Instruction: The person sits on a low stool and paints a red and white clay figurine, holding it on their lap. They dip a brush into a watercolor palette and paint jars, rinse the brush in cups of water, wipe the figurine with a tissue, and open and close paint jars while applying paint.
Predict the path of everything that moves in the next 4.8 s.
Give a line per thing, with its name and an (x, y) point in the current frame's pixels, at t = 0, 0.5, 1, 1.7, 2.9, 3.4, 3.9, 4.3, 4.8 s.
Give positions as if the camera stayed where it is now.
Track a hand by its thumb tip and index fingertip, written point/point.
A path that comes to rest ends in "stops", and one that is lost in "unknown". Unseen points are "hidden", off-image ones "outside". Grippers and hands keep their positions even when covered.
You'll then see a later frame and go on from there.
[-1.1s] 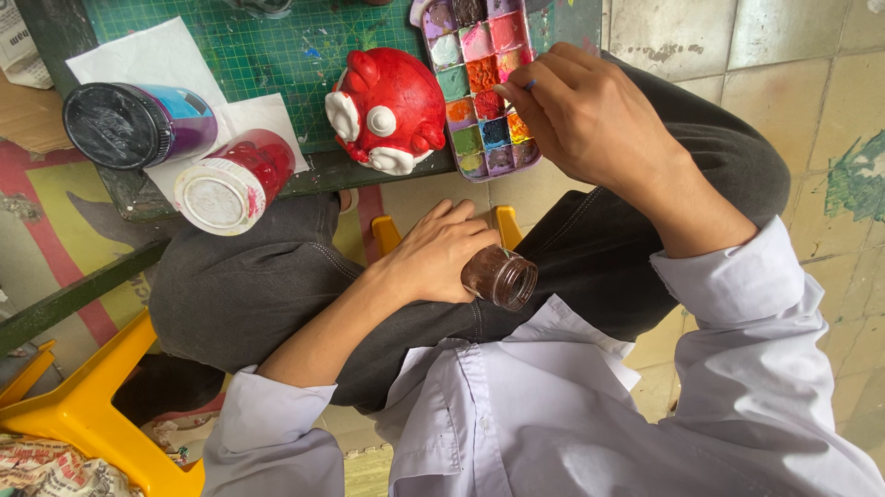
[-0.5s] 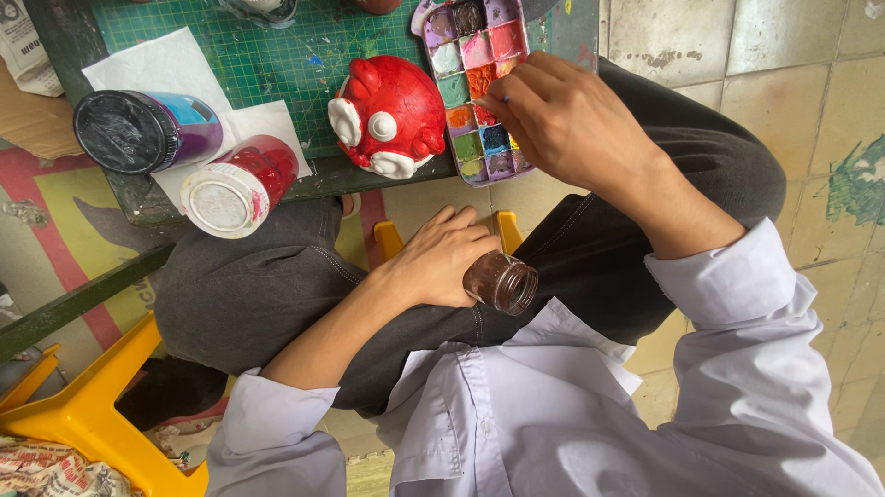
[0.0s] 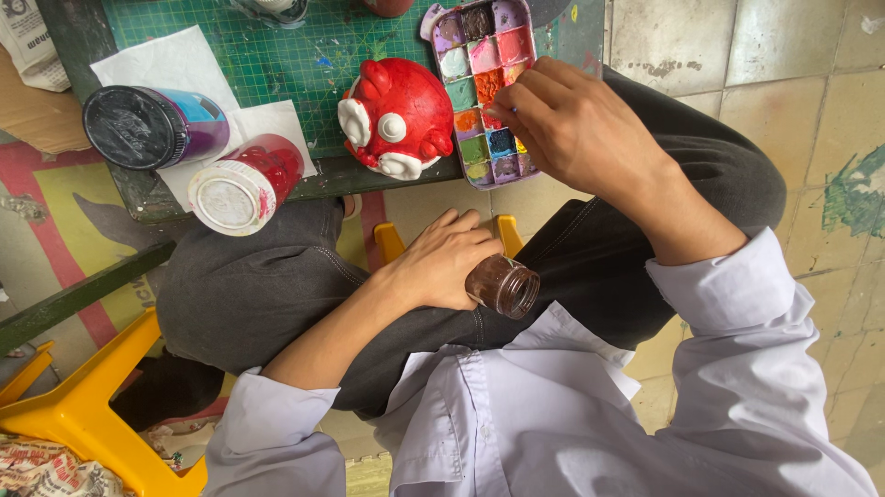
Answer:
thin blue paintbrush: (502, 110) (514, 105) (532, 97) (521, 106) (510, 101) (505, 104) (496, 112) (493, 108) (479, 89)
right hand: (504, 122)/(514, 108) (508, 117)/(518, 103) (519, 110)/(535, 106) (511, 120)/(528, 113) (501, 113)/(528, 112) (500, 115)/(527, 114) (493, 119)/(520, 117) (496, 120)/(517, 115) (482, 106)/(518, 109)

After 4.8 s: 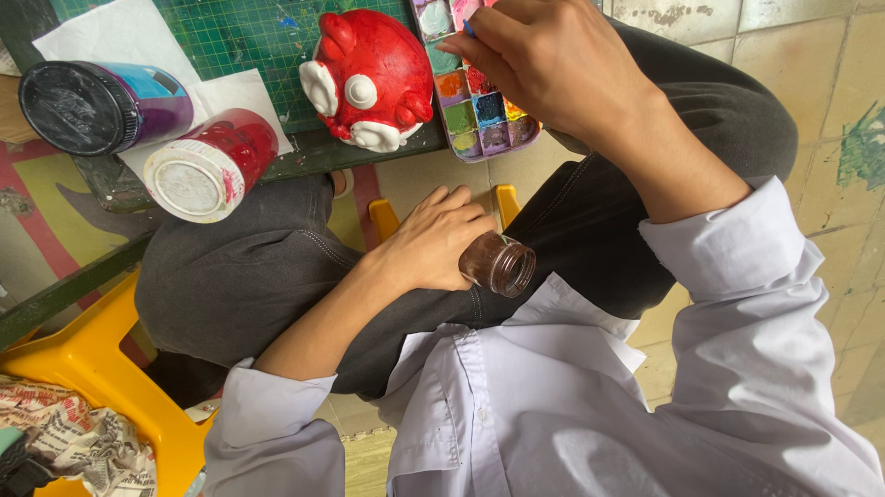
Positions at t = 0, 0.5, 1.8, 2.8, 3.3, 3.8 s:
thin blue paintbrush: (459, 33) (459, 39) (466, 44) (464, 66) (477, 42) (483, 41)
right hand: (463, 54)/(505, 55) (464, 58)/(500, 58) (463, 67)/(497, 65) (467, 77)/(500, 71) (476, 66)/(505, 62) (479, 70)/(506, 65)

